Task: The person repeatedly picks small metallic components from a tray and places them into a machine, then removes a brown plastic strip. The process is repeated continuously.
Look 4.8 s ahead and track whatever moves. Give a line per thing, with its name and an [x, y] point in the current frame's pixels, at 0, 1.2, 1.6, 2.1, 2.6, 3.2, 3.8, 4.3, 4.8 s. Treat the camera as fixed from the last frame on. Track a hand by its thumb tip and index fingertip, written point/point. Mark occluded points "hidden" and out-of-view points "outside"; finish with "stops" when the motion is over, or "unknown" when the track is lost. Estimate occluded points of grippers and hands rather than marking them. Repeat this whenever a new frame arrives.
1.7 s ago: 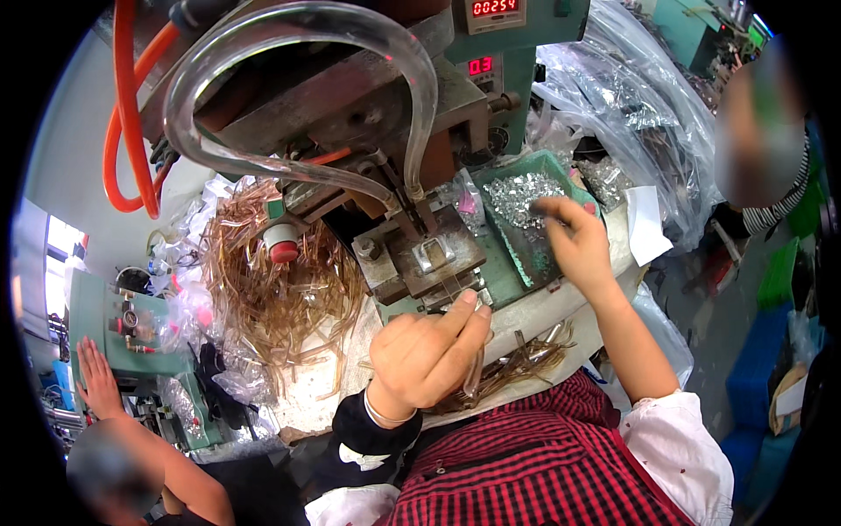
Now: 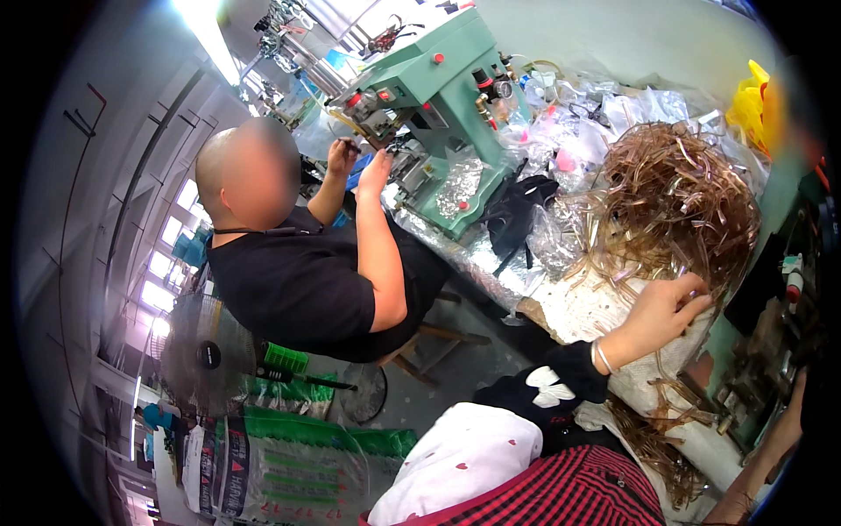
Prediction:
translucent brown plastic strip: hidden hidden hidden hidden [607, 289] [625, 248] [670, 433] [705, 430] [763, 422]
left hand: [695, 303]/[694, 299] [756, 439]/[760, 429] [760, 416]/[771, 412] [759, 421]/[769, 416] [608, 288]/[614, 285] [649, 247]/[645, 244] [746, 437]/[763, 428] [753, 429]/[765, 423] [674, 296]/[674, 289]

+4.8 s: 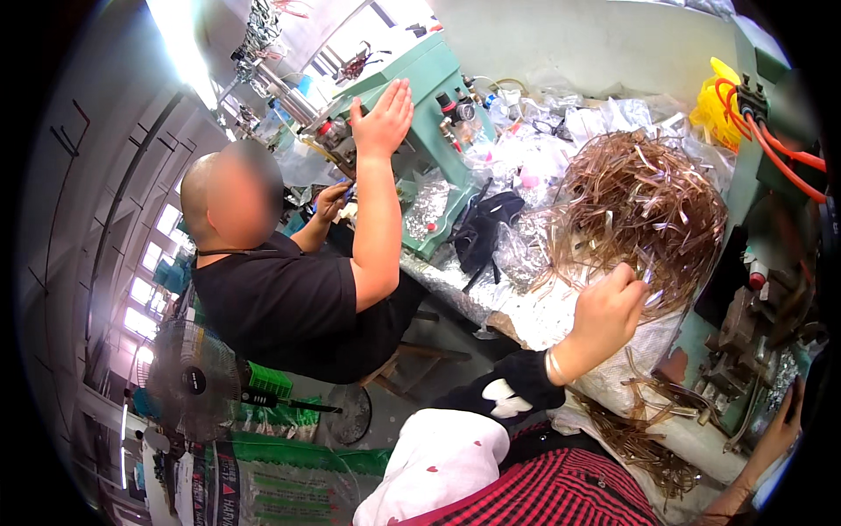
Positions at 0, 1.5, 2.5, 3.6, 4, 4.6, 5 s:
translucent brown plastic strip: [644, 276] [747, 276] [721, 419] [721, 414] [721, 414] hidden hidden
translucent brown plastic strip: hidden hidden hidden [613, 240] [655, 272] [652, 278] [694, 231]
left hand: [643, 296]/[642, 290] [755, 286]/[757, 278] [729, 416]/[742, 412] [623, 259]/[631, 251] [685, 299]/[694, 294] [731, 306]/[735, 289] [758, 257]/[758, 251]
right hand: [792, 403]/[800, 389] [768, 348]/[790, 332] [763, 412]/[769, 411] [768, 352]/[782, 337] [767, 353]/[786, 327] [768, 350]/[776, 341] [769, 346]/[786, 326]

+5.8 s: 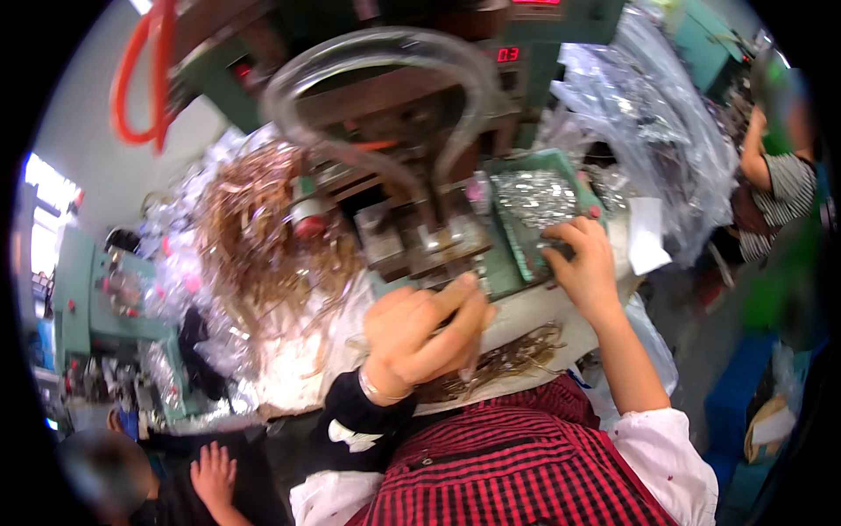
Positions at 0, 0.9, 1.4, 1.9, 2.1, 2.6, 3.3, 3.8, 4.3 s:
translucent brown plastic strip: hidden [254, 286] [287, 290] [481, 329] [472, 327] [475, 317] [475, 317] hidden hidden
translucent brown plastic strip: hidden hidden hidden hidden hidden hidden [275, 276] [295, 244] [319, 314]
left hand: [479, 303]/[482, 295] [253, 289]/[251, 286] [276, 282]/[294, 284] [483, 288]/[477, 285] [466, 283]/[472, 284] [449, 335]/[451, 324] [272, 289]/[271, 282] [266, 251]/[276, 242] [323, 313]/[316, 301]
right hand: [550, 250]/[554, 239] [571, 235]/[572, 225] [447, 217]/[459, 175] [548, 235]/[539, 214] [575, 205]/[570, 186] [555, 233]/[560, 227] [560, 240]/[560, 227] [441, 220]/[454, 174] [430, 227]/[444, 181]

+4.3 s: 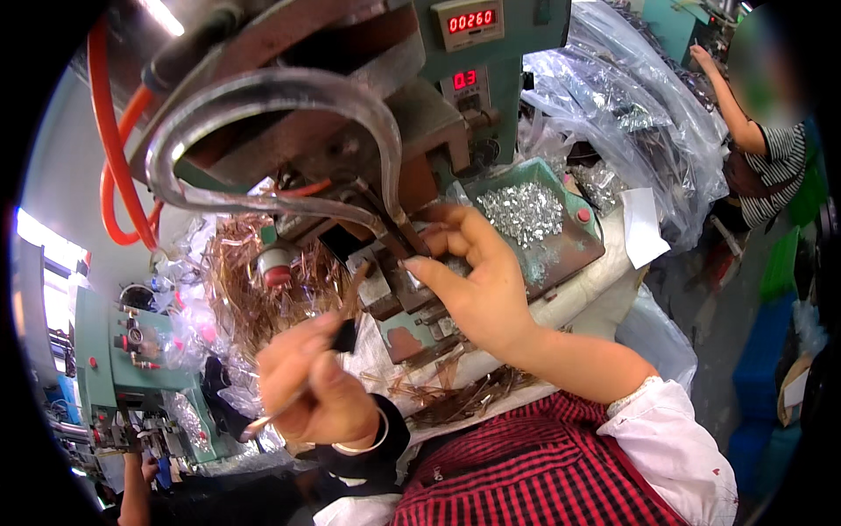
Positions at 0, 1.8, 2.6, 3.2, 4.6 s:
translucent brown plastic strip: [315, 362] [465, 338] [465, 338] hidden hidden
translucent brown plastic strip: hidden hidden [301, 342] [472, 356] [469, 342]
left hand: [321, 358]/[315, 347] [266, 362]/[264, 358] [307, 342]/[305, 337] [468, 317]/[464, 317] [314, 333]/[310, 330]
right hand: [417, 262]/[426, 215] [544, 226]/[541, 216] [440, 247]/[445, 207] [543, 195]/[551, 153] [464, 247]/[461, 219]

